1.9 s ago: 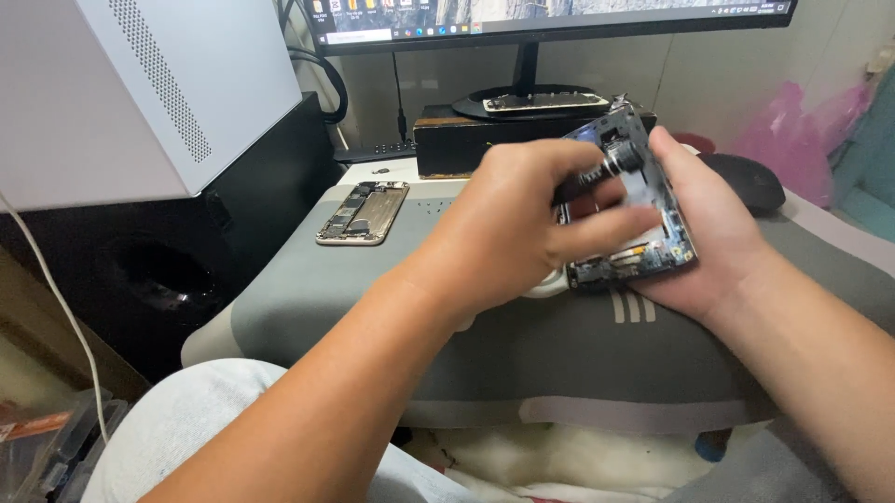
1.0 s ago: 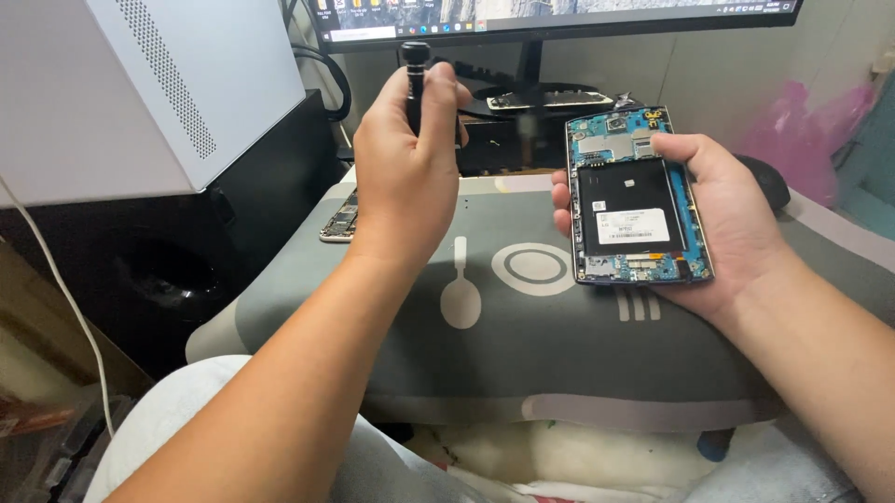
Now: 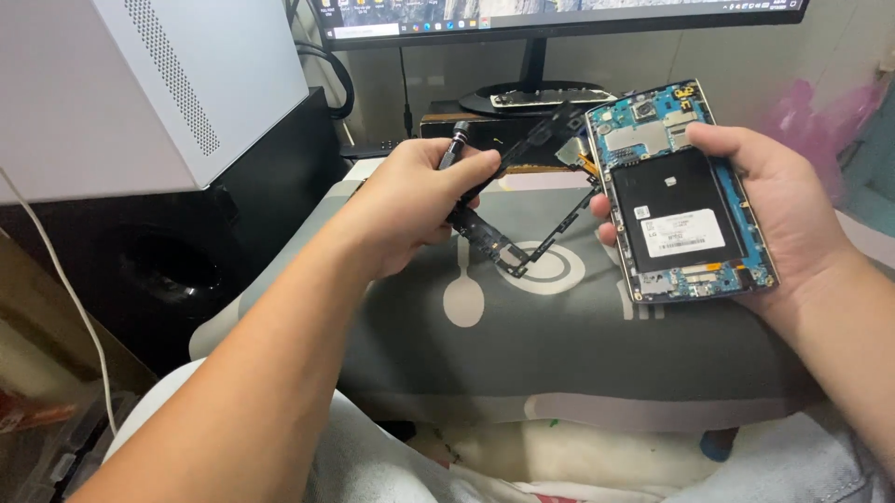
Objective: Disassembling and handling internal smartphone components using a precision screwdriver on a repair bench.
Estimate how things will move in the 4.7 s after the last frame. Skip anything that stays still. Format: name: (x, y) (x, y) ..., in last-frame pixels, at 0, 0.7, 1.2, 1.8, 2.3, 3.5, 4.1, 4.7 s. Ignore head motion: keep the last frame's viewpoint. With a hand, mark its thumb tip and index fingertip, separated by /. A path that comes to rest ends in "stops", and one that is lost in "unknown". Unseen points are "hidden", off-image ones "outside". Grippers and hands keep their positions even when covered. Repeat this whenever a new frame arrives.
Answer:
black precision screwdriver: (453, 151) (513, 167) (474, 172) (553, 195) (550, 187) (534, 155) (615, 220) (640, 239)
opened dark smartphone body: (674, 193) (623, 214) (675, 231) (697, 206) (678, 218) (646, 204) (645, 230) (658, 226)
black plastic phone midframe: (531, 189) (606, 182) (534, 217) (588, 199) (581, 197) (515, 176) stops
blue phone motherboard: (650, 130) (633, 161) (650, 187) (671, 160) (653, 170) (636, 160) (628, 174) (630, 177)
left hand: (497, 156)/(485, 182) (549, 177)/(573, 193) (496, 185)/(494, 206) (584, 238)/(555, 229) (521, 209)/(550, 226) (517, 174)/(559, 177) (607, 247)/(590, 256) (625, 258)/(594, 249)
right hand: (694, 131)/(608, 165) (697, 120)/(582, 149) (674, 209)/(648, 191) (697, 184)/(685, 187) (681, 192)/(678, 159) (659, 188)/(680, 146) (633, 195)/(622, 174) (626, 214)/(605, 191)

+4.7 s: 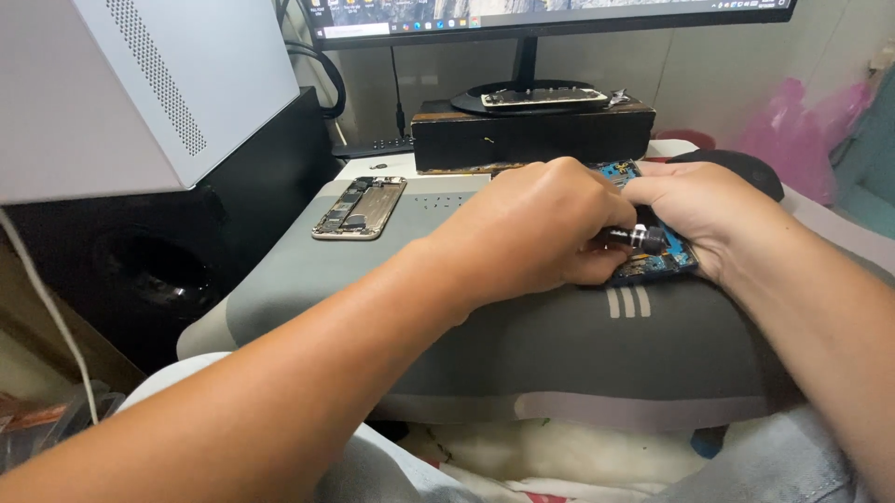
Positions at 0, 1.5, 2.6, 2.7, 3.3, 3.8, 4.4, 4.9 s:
black precision screwdriver: (625, 236) (613, 228) (630, 214) (632, 214) (645, 221) (635, 209) (434, 129) (441, 88)
opened dark smartphone body: (646, 224) (644, 234) (603, 264) (603, 265) (595, 261) (610, 260) (604, 216) (598, 217)
blue phone motherboard: (618, 175) (614, 174) hidden hidden hidden (621, 163) (598, 171) (582, 164)
left hand: (611, 255)/(581, 246) (623, 250)/(579, 250) (628, 255)/(635, 260) (626, 252)/(616, 256) (624, 259)/(625, 260) (647, 240)/(605, 238) (428, 160)/(444, 163) (452, 111)/(458, 115)
right hand: (614, 212)/(593, 188) (612, 208)/(599, 182) (613, 190)/(597, 169) (612, 190)/(594, 172) (612, 188)/(593, 181) (613, 198)/(589, 183) (619, 188)/(590, 169) (620, 170)/(551, 184)

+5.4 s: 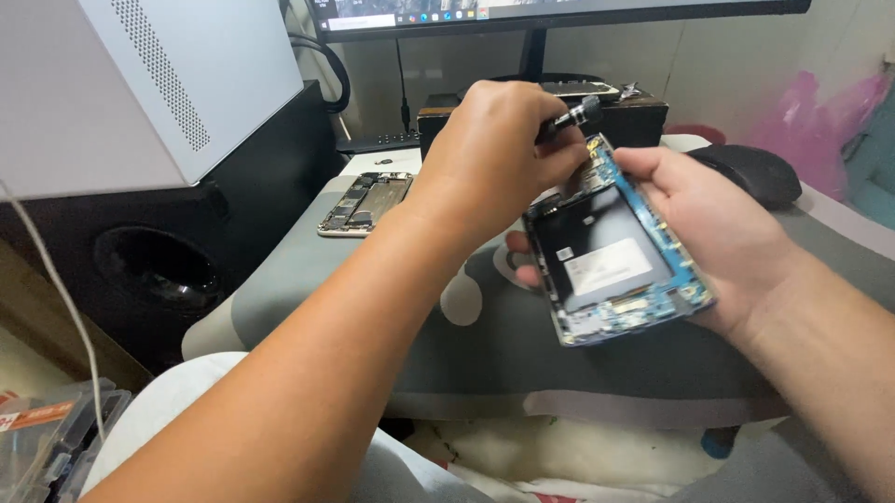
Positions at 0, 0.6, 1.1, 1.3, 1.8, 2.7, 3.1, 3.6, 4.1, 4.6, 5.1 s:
black precision screwdriver: (562, 122) (571, 86) (585, 95) (579, 96) (500, 102) (439, 136) (443, 145) (445, 147) (441, 144) (441, 147) (419, 88)
opened dark smartphone body: (604, 246) (628, 237) (618, 237) (614, 233) (626, 219) (637, 217) (638, 217) (640, 217) (638, 217) (637, 218) (632, 214)
left hand: (574, 148)/(555, 162) (594, 124)/(580, 147) (585, 136)/(557, 152) (580, 133)/(548, 156) (516, 135)/(497, 149) (433, 159)/(427, 167) (439, 169)/(436, 173) (443, 177)/(449, 178) (438, 167)/(437, 170) (442, 179)/(439, 177) (438, 108)/(428, 123)
right hand: (596, 157)/(529, 174) (613, 135)/(558, 190) (610, 127)/(555, 175) (611, 130)/(551, 165) (626, 135)/(549, 179) (641, 145)/(552, 187) (639, 147)/(553, 186) (639, 147)/(551, 188) (638, 147)/(550, 187) (641, 147)/(550, 190) (643, 148)/(549, 179)

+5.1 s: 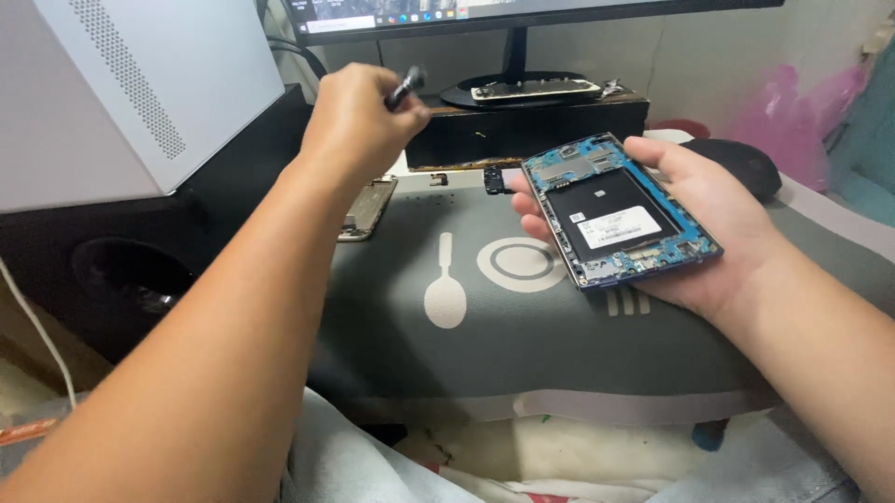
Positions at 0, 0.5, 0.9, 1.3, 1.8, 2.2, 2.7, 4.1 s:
black precision screwdriver: (401, 89) (476, 123) (592, 187) (597, 208) (604, 205) (613, 221) (610, 231) (582, 183)
opened dark smartphone body: (615, 211) (603, 211) (645, 200) (642, 200) (635, 203) (639, 202) (636, 203) (636, 157)
blue phone motherboard: (579, 162) (581, 152) (642, 148) (638, 149) (629, 148) (632, 148) (624, 148) (640, 130)
left hand: (421, 110)/(411, 124) (493, 133)/(503, 148) (642, 243)/(626, 217) (646, 258)/(624, 249) (637, 240)/(601, 245) (656, 287)/(625, 246) (630, 284)/(624, 255) (613, 207)/(602, 166)
right hand: (624, 145)/(533, 178) (600, 180)/(532, 171) (672, 139)/(625, 142) (669, 131)/(614, 140) (648, 134)/(598, 140) (664, 137)/(620, 153) (642, 135)/(595, 146) (626, 186)/(602, 146)

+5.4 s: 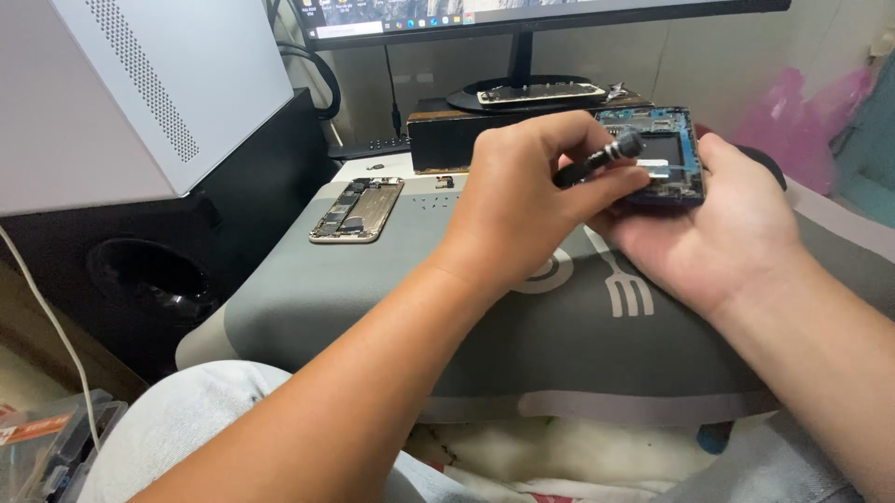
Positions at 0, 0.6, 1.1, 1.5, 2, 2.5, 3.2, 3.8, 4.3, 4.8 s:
black precision screwdriver: (593, 161) (602, 128) (509, 149) (530, 149) (523, 115) (583, 143) (569, 148) (473, 136) (455, 115) (475, 118)
opened dark smartphone body: (652, 158) (640, 173) (663, 167) (604, 188) (655, 181) (723, 158) (648, 150) (590, 162) (566, 152) (565, 166)
blue phone motherboard: (650, 129) (654, 140) (641, 148) (577, 163) (560, 144) (595, 172) (536, 176) (476, 181) stops
left hand: (641, 176)/(609, 175) (651, 128)/(613, 122) (562, 158)/(534, 172) (594, 175)/(504, 195) (572, 166)/(510, 157) (592, 185)/(581, 134) (581, 183)/(576, 159) (515, 163)/(509, 169) (484, 158)/(478, 165) (475, 156)/(472, 160)
right hand: (666, 138)/(632, 116) (653, 143)/(627, 124) (663, 164)/(636, 145) (576, 212)/(554, 163) (671, 150)/(630, 146) (742, 144)/(688, 133) (703, 98)/(625, 103) (650, 138)/(639, 134) (648, 163)/(654, 164) (653, 169)/(655, 165)

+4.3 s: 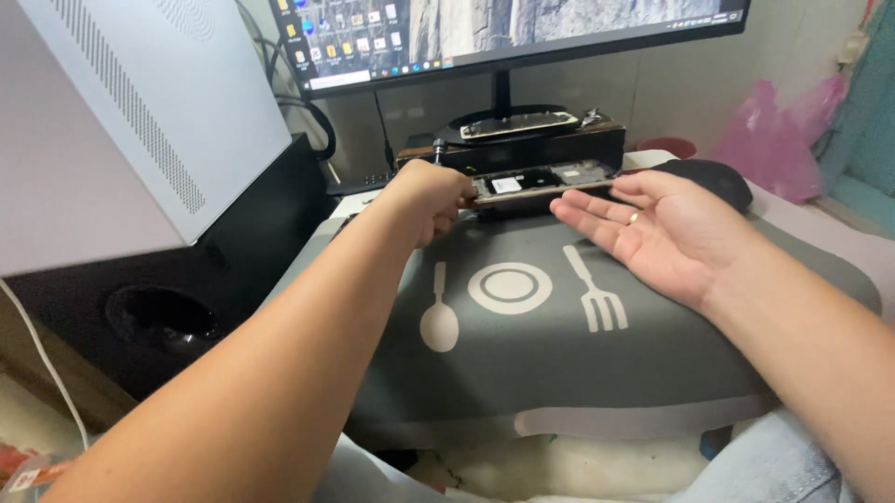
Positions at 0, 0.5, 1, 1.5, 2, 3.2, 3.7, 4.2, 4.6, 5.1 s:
black precision screwdriver: (439, 154) (459, 154) (264, 142) (293, 161) (305, 166) (393, 166) (498, 193) (508, 198) (507, 202) (491, 207)
opened dark smartphone body: (540, 183) (544, 194) (537, 201) stops
white phone screen assembly: (519, 124) (519, 124) (519, 124) (519, 124) (519, 124) (597, 150) (651, 213) (642, 230) (638, 232) (635, 240)
left hand: (469, 190)/(463, 198) (462, 189)/(459, 192) (303, 140)/(312, 136) (321, 170)/(325, 174) (328, 179)/(335, 184) (395, 181)/(408, 147) (506, 196)/(512, 200) (517, 203)/(521, 203) (516, 208)/(523, 206) (509, 223)/(516, 201)
right hand: (618, 188)/(622, 189) (623, 193)/(623, 190) (642, 16)/(620, 12) unknown

